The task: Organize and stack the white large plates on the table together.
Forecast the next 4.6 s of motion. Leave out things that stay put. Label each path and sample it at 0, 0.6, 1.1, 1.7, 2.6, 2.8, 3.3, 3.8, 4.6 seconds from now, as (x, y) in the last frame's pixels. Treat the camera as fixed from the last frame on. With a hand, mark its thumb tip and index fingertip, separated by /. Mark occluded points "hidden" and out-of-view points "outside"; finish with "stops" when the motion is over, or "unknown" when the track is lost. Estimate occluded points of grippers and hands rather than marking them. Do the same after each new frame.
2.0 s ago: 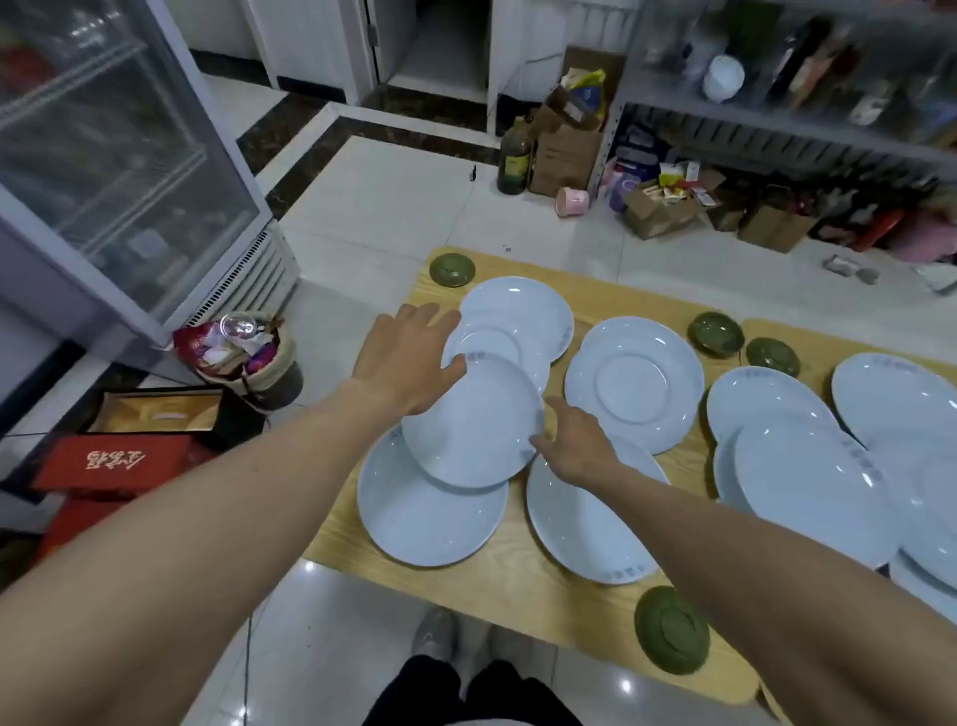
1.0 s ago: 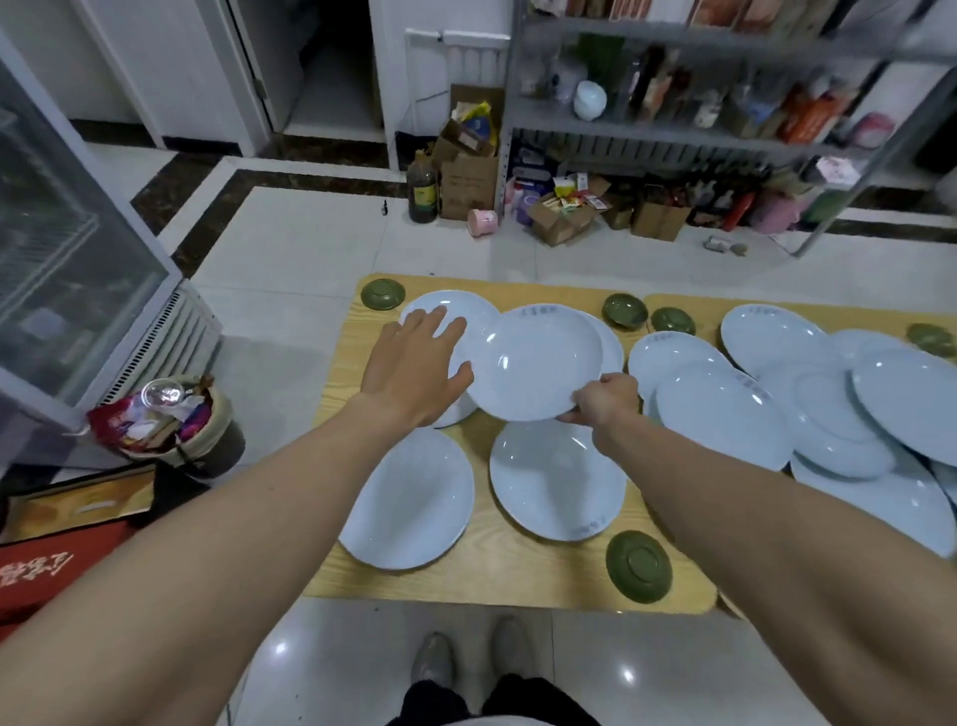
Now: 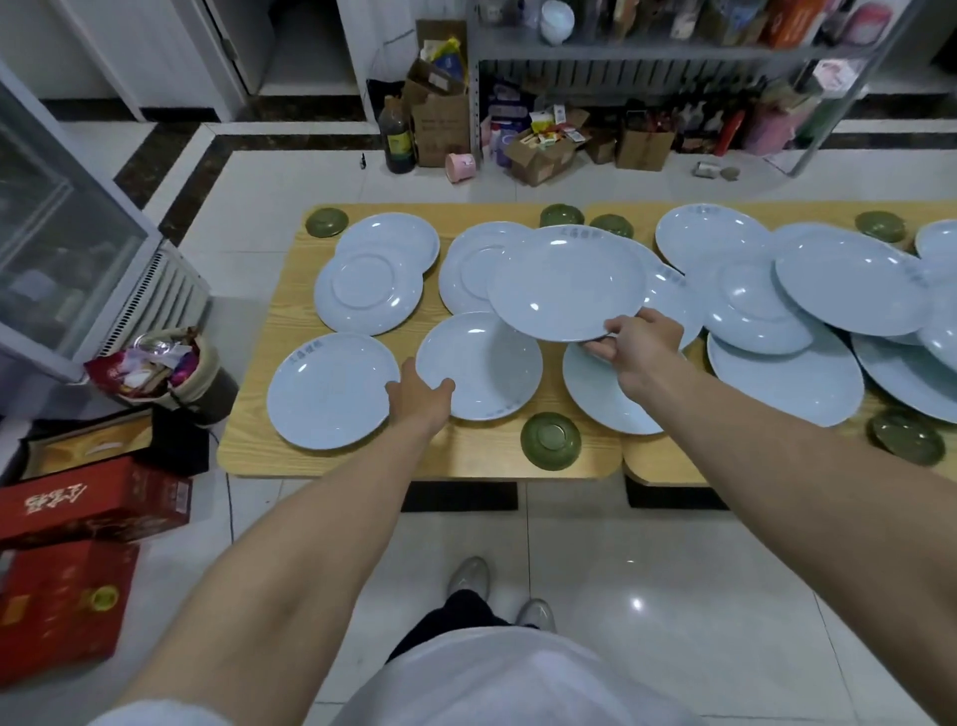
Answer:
large white plate: (568, 283) (545, 289) (506, 261) (414, 280) (364, 322) (357, 337) (335, 375) (339, 383) (336, 387)
large white plate: (478, 365) (478, 365) (448, 345) (359, 360) (325, 388) (325, 390) (328, 398) (337, 396) hidden
left hand: (449, 377)/(411, 355) (455, 405)/(431, 368) (420, 400)/(372, 356) (332, 420)/(277, 379) (286, 429)/(256, 394) (285, 428)/(258, 390) (289, 425)/(267, 396) (282, 422)/(269, 395) (276, 365)/(274, 346)
right hand: (605, 333)/(610, 308) (582, 336)/(593, 313) (554, 312)/(580, 271) (465, 331)/(490, 287) (399, 366)/(440, 335) (391, 376)/(433, 348) (370, 401)/(405, 373) (380, 408)/(401, 390) (356, 360)/(382, 318)

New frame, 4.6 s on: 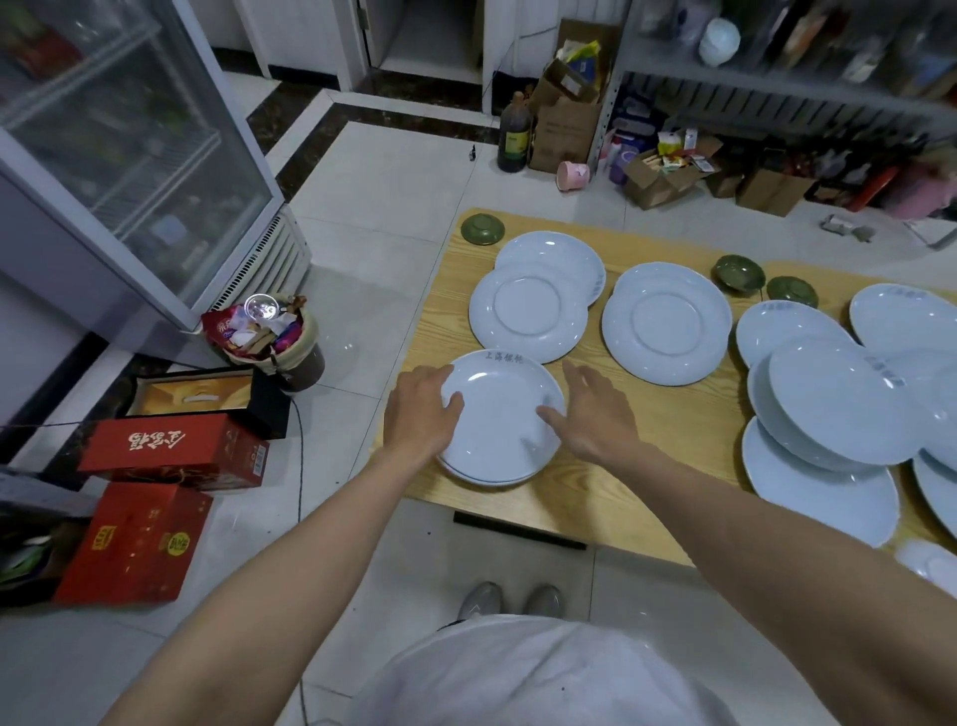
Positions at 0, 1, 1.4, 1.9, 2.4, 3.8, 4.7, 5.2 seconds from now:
large white plate: (528, 310) (528, 310) (528, 310) (531, 306) (533, 290) (594, 271) (638, 247) (615, 245)
left hand: (455, 389)/(449, 365) (540, 289)/(523, 245) (517, 285)/(500, 256) (501, 301)/(478, 292) (504, 288)/(490, 280) (518, 299)/(551, 265) (531, 285)/(516, 264) (518, 295)/(501, 271)
right hand: (540, 402)/(568, 359) (598, 303)/(615, 246) (569, 292)/(592, 255) (554, 313)/(575, 304) (558, 297)/(587, 284) (629, 313)/(640, 285) (651, 287)/(684, 278) (629, 283)/(659, 275)

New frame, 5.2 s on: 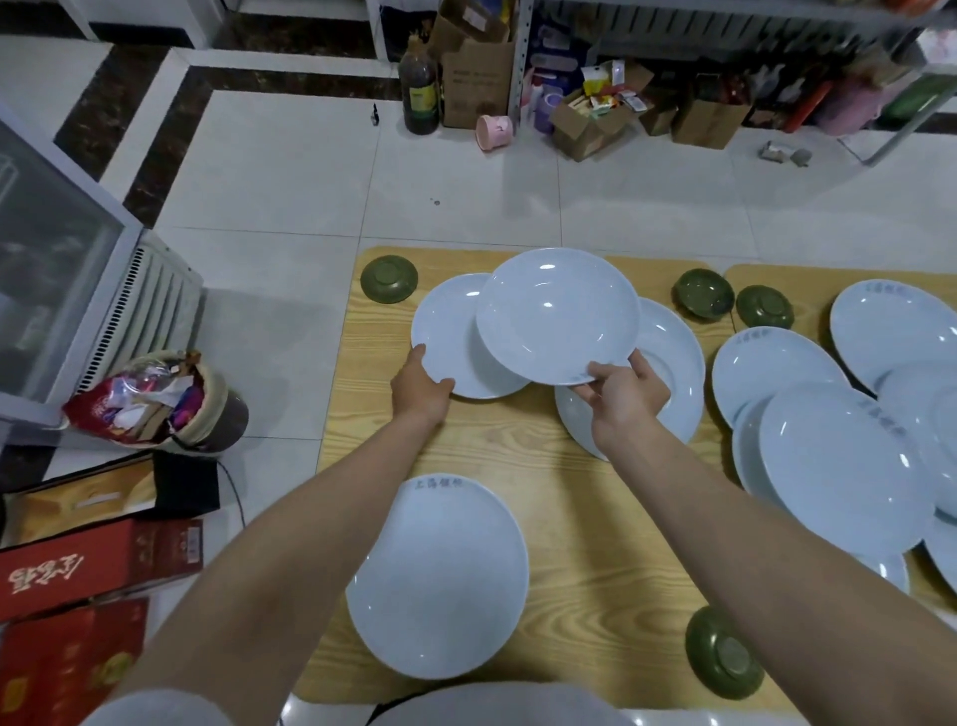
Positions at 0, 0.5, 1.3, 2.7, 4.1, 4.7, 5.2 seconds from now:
large white plate: (558, 316) (549, 321) (526, 500) (509, 547) (445, 554) (444, 553) (431, 574)
large white plate: (474, 335) (464, 347) (427, 577) (431, 587) (431, 602) hidden hidden
left hand: (447, 378)/(421, 344) (443, 402)/(408, 350) (399, 659)/(316, 610) (383, 645)/(333, 590) (384, 661)/(349, 587) (353, 641)/(342, 589) (475, 622)/(470, 551)
right hand: (583, 370)/(618, 343) (579, 375)/(611, 344) (621, 594)/(672, 499) (562, 637)/(623, 562) (499, 612)/(536, 566) (508, 604)/(533, 564) (540, 634)/(563, 555)

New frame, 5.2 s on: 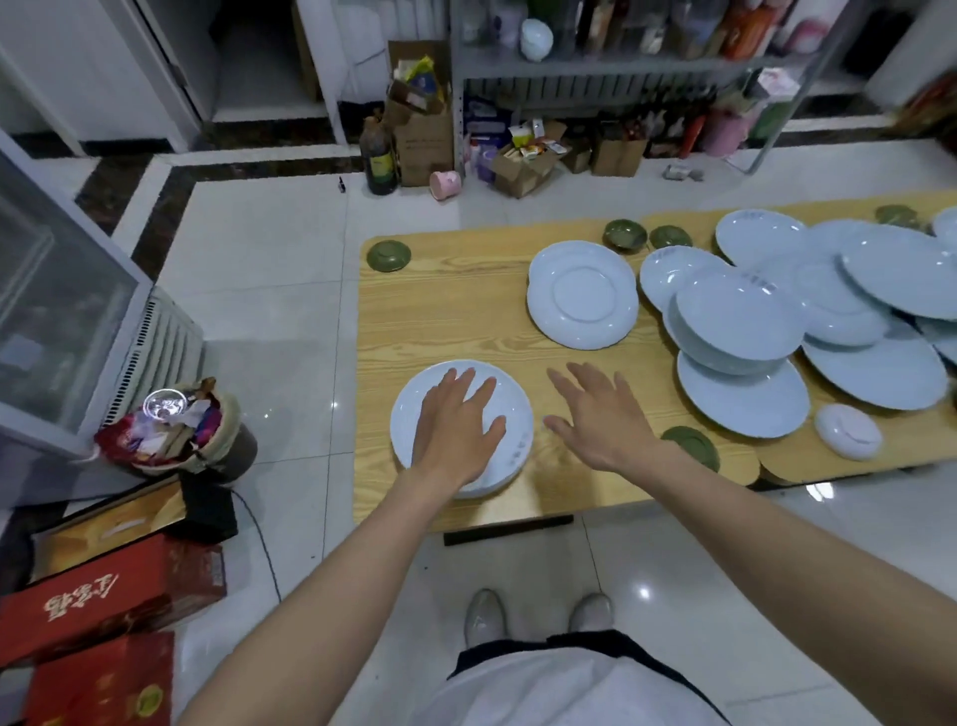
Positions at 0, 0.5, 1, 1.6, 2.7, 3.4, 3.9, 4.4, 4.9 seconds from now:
large white plate: (737, 313) (737, 313) (737, 313) (737, 313) (736, 316) (753, 287) (689, 309) (539, 367) (487, 411)
left hand: (499, 410)/(487, 372) (683, 370)/(666, 318) (781, 368)/(759, 317) (754, 317)/(731, 277) (733, 318)/(711, 285) (740, 293)/(715, 260) (681, 310)/(654, 274) (517, 376)/(495, 336) (464, 390)/(443, 350)
right hand: (545, 409)/(552, 361) (736, 373)/(756, 313) (838, 373)/(853, 312) (803, 320)/(816, 273) (786, 337)/(789, 326) (809, 311)/(816, 289) (745, 325)/(751, 298) (591, 386)/(602, 350) (538, 423)/(548, 385)

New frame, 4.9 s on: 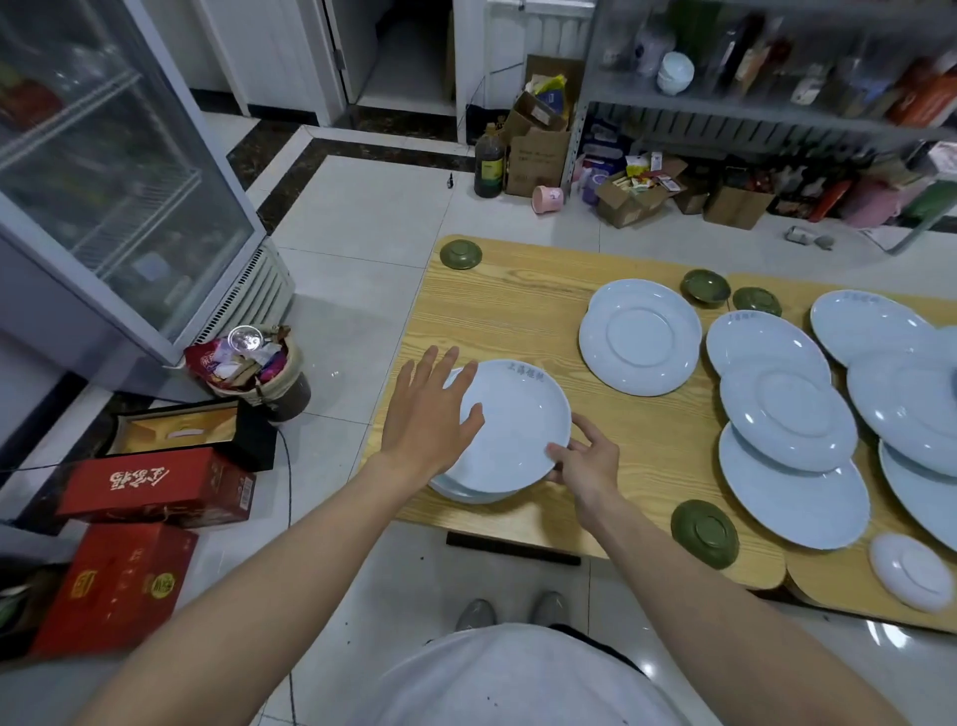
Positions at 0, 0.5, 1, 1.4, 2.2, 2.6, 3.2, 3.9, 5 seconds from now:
large white plate: (499, 425) (486, 430) (474, 434) stops
large white plate: (639, 340) (639, 340) (639, 340) (639, 340) (639, 340) (639, 340) (638, 339) (668, 297) (688, 299)
left hand: (476, 398)/(469, 355) (467, 401)/(459, 358) (488, 406)/(482, 365) (581, 386)/(575, 345) (661, 341)/(642, 305) (636, 330)/(609, 308) (611, 335)/(585, 332) (635, 282)/(606, 281) (627, 288)/(622, 260)
right hand: (546, 452)/(568, 417) (534, 452)/(555, 424) (534, 448)/(554, 422) (627, 399)/(646, 359) (700, 351)/(708, 325) (679, 339)/(691, 327) (665, 339)/(694, 338) (708, 287)/(713, 300) (726, 335)/(727, 325)

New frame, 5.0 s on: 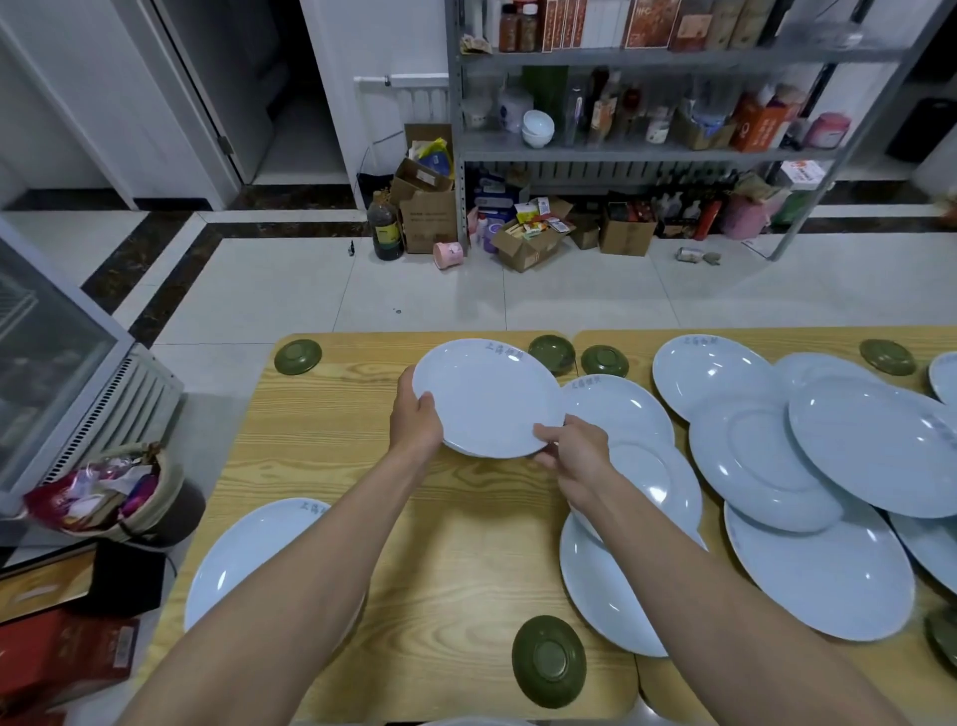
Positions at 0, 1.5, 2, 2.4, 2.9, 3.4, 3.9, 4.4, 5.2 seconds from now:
large white plate: (487, 398) (518, 369) (511, 366) (492, 382) (428, 434) (353, 483) (317, 521) (292, 558) (287, 581)
large white plate: hidden (481, 411) (471, 411) (443, 437) (347, 504) (269, 568) (264, 588) (274, 596) (277, 601)
left hand: (421, 398)/(419, 364) (457, 439)/(436, 410) (450, 443)/(414, 408) (422, 482)/(370, 443) (323, 567)/(257, 528) (235, 631)/(180, 592) (217, 639)/(174, 606) (215, 636)/(187, 595) (192, 638)/(187, 593)
right hand: (531, 433)/(535, 418) (538, 403)/(559, 387) (536, 405)/(553, 383) (531, 428)/(570, 391) (472, 485)/(517, 437) (379, 540)/(438, 487) (335, 577)/(397, 522) (313, 608)/(371, 546) (318, 622)/(365, 558)

